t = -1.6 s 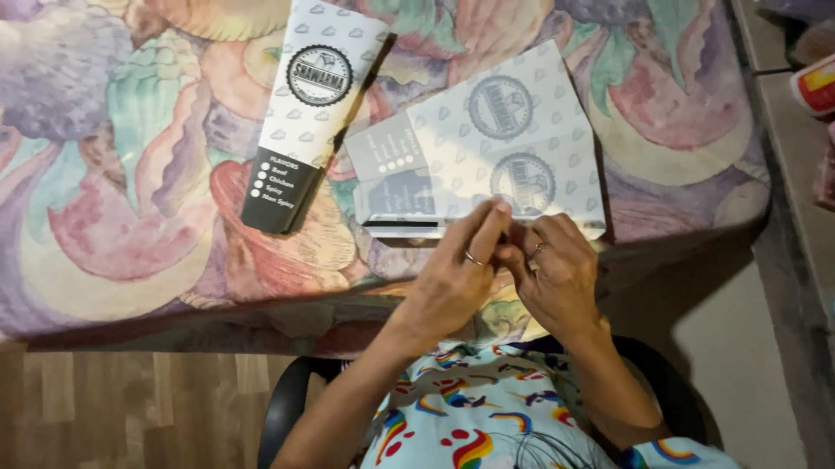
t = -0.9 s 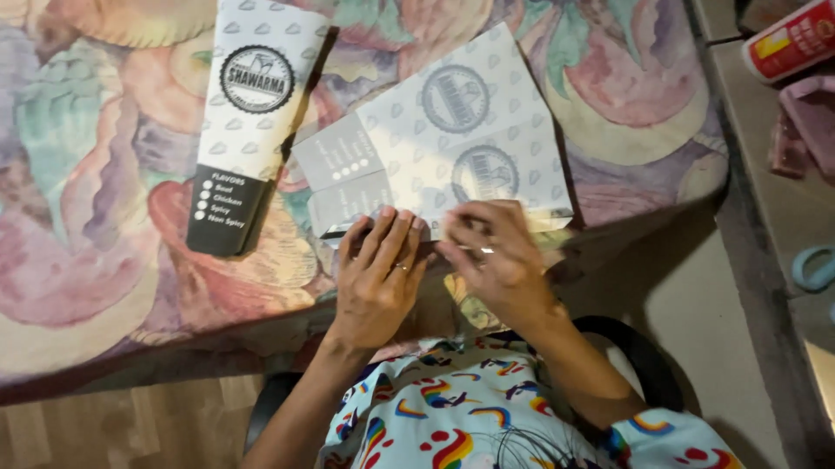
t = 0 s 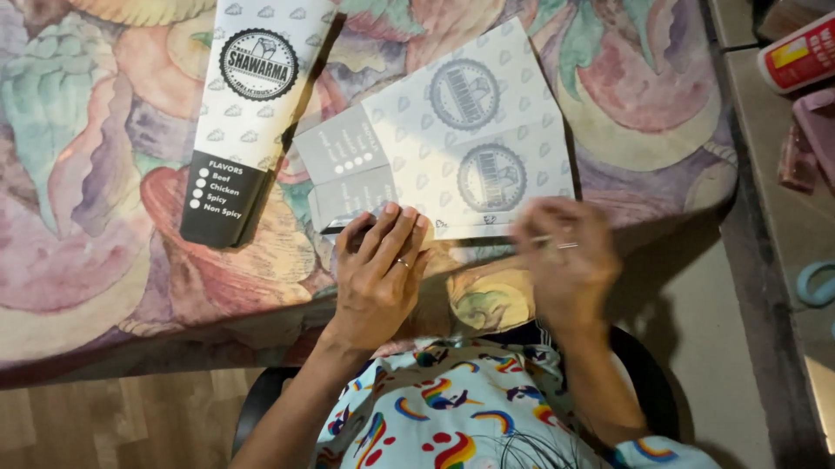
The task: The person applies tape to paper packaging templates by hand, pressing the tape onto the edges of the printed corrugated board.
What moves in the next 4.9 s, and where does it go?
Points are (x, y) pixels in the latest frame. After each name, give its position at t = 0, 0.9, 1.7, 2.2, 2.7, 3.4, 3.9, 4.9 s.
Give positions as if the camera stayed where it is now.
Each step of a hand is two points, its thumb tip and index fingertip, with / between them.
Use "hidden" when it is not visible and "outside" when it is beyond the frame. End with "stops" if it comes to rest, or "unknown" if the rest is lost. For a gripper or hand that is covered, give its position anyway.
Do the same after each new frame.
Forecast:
printed shawarma paper wrapper: (444, 150) (447, 152) (438, 159) (433, 156) (432, 140) (443, 150) (450, 171) (460, 158)
small round cream and brown cap: hidden (607, 219) (635, 193) stops
left hand: (430, 250)/(428, 219) (425, 240)/(430, 216) (428, 239)/(420, 247) (426, 265)/(432, 245) (435, 247)/(427, 210) (445, 238)/(425, 202) (441, 244)/(426, 246) (399, 210)/(398, 205)
right hand: (515, 229)/(543, 199) (595, 210)/(612, 207) (476, 226)/(466, 227) (460, 230)/(467, 229) (451, 210)/(471, 219) (420, 60)/(424, 55) (457, 210)/(442, 200) (459, 202)/(455, 205)

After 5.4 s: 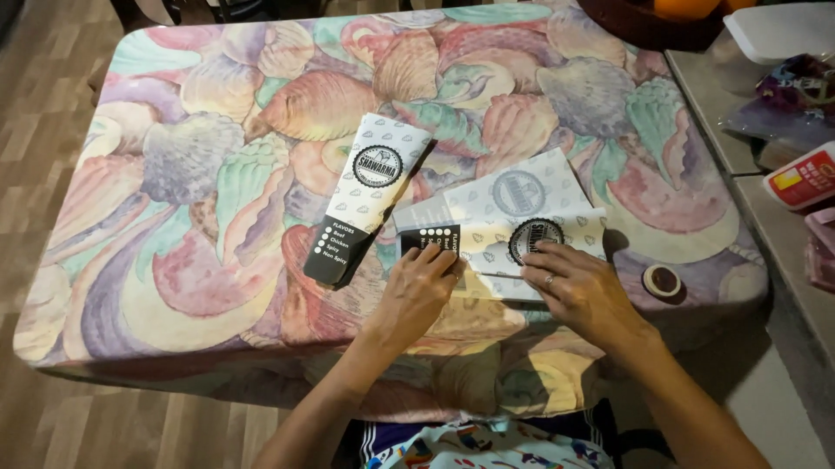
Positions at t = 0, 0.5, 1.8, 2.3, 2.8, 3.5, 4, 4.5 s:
left hand: (453, 273)/(456, 272) (455, 285)/(460, 269) (456, 291)/(460, 281) (454, 277)/(457, 269) (457, 277)/(456, 282) (458, 280)/(460, 273) (451, 279)/(460, 283) (461, 277)/(466, 278)
right hand: (527, 276)/(521, 274) (533, 294)/(525, 280) (598, 361)/(554, 273) (587, 294)/(568, 283) (572, 289)/(573, 284) (594, 293)/(584, 290) (584, 292)/(580, 291) (567, 292)/(568, 290)

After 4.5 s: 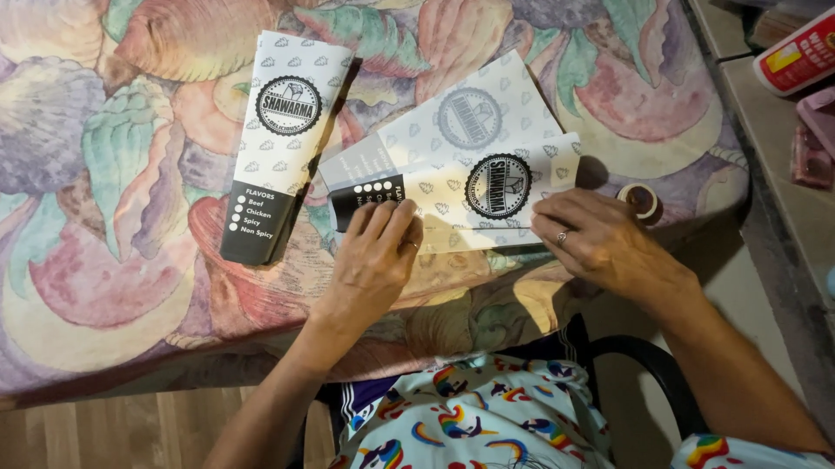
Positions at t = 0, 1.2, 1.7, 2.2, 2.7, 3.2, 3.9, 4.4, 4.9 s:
printed shawarma paper wrapper: (459, 193) (463, 191) (460, 190) (471, 193) (473, 192) (466, 192) (470, 187) (473, 187) (477, 186)
left hand: (408, 227)/(416, 226) (426, 238)/(436, 224) (428, 236)/(433, 230) (438, 239)/(445, 223) (435, 245)/(446, 227) (432, 237)/(441, 227) (439, 235)/(445, 216) (438, 233)/(444, 225) (433, 227)/(444, 222)
right hand: (532, 227)/(533, 224) (526, 226)/(523, 223) (524, 227)/(523, 217) (535, 237)/(526, 224) (530, 230)/(526, 214) (523, 234)/(521, 225) (529, 230)/(521, 212) (528, 226)/(525, 215) (535, 228)/(529, 217)

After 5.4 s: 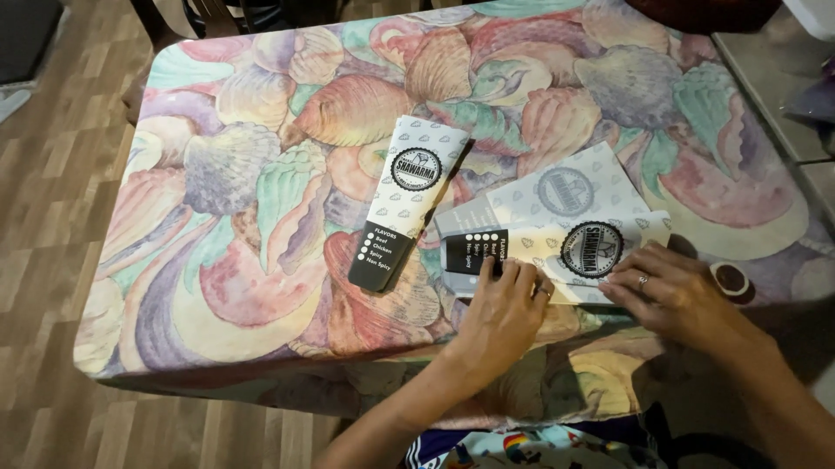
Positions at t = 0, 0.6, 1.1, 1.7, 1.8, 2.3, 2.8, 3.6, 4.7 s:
printed shawarma paper wrapper: (558, 250) (557, 249) (553, 249) (554, 250) (548, 252) (568, 245) (546, 250) (540, 262) (551, 254)
left hand: (527, 309)/(542, 285) (559, 331)/(562, 273) (546, 333)/(561, 268) (544, 334)/(560, 268) (541, 334)/(560, 270) (535, 294)/(559, 284) (528, 320)/(556, 275) (527, 332)/(552, 284) (540, 341)/(555, 280)
right hand: (600, 287)/(606, 288) (597, 286)/(594, 275) (697, 268)/(710, 249) (645, 235)/(652, 216) (582, 251)/(566, 228) (489, 248)/(480, 237) (567, 243)/(550, 224) (522, 244)/(506, 234) (627, 237)/(622, 217)

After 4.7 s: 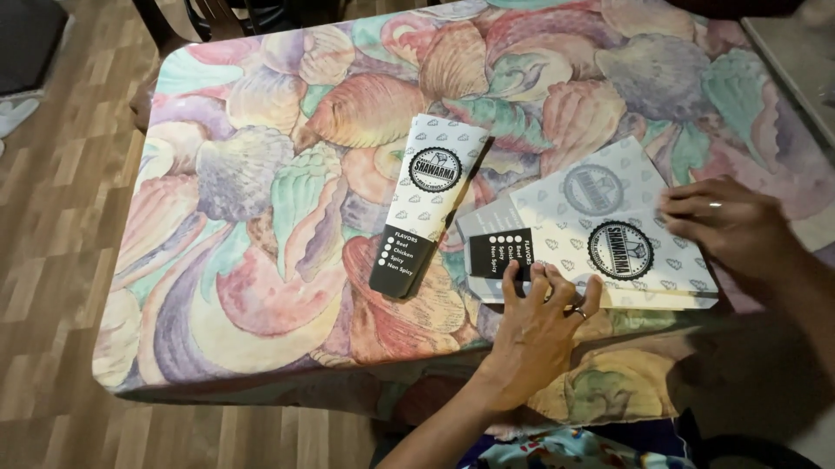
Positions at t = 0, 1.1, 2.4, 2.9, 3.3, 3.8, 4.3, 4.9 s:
printed shawarma paper wrapper: (587, 253) (597, 247) (579, 253) (582, 251) (587, 251) (587, 248) (573, 217) (419, 195)
left hand: (576, 343)/(594, 280) (555, 326)/(587, 293) (567, 334)/(592, 283) (563, 338)/(596, 279) (555, 302)/(588, 272) (549, 288)/(554, 291) (525, 227)/(534, 210) (441, 226)/(385, 214)
right hand: (667, 233)/(661, 212) (499, 247)/(467, 239) (613, 229)/(608, 217) (642, 224)/(636, 212) (727, 219)/(730, 199) (666, 277)/(663, 278) (759, 244)/(771, 222) (635, 300)/(633, 283)

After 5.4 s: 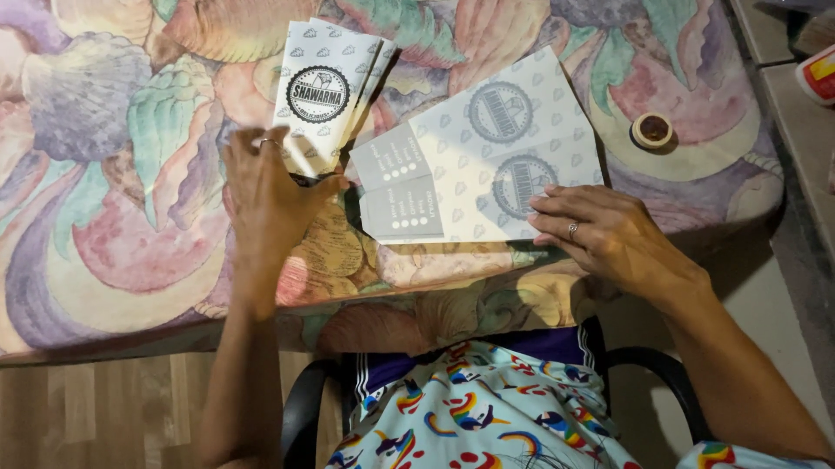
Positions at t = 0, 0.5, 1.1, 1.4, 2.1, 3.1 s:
left hand: (342, 184)/(283, 127) (437, 249)/(434, 223) stops

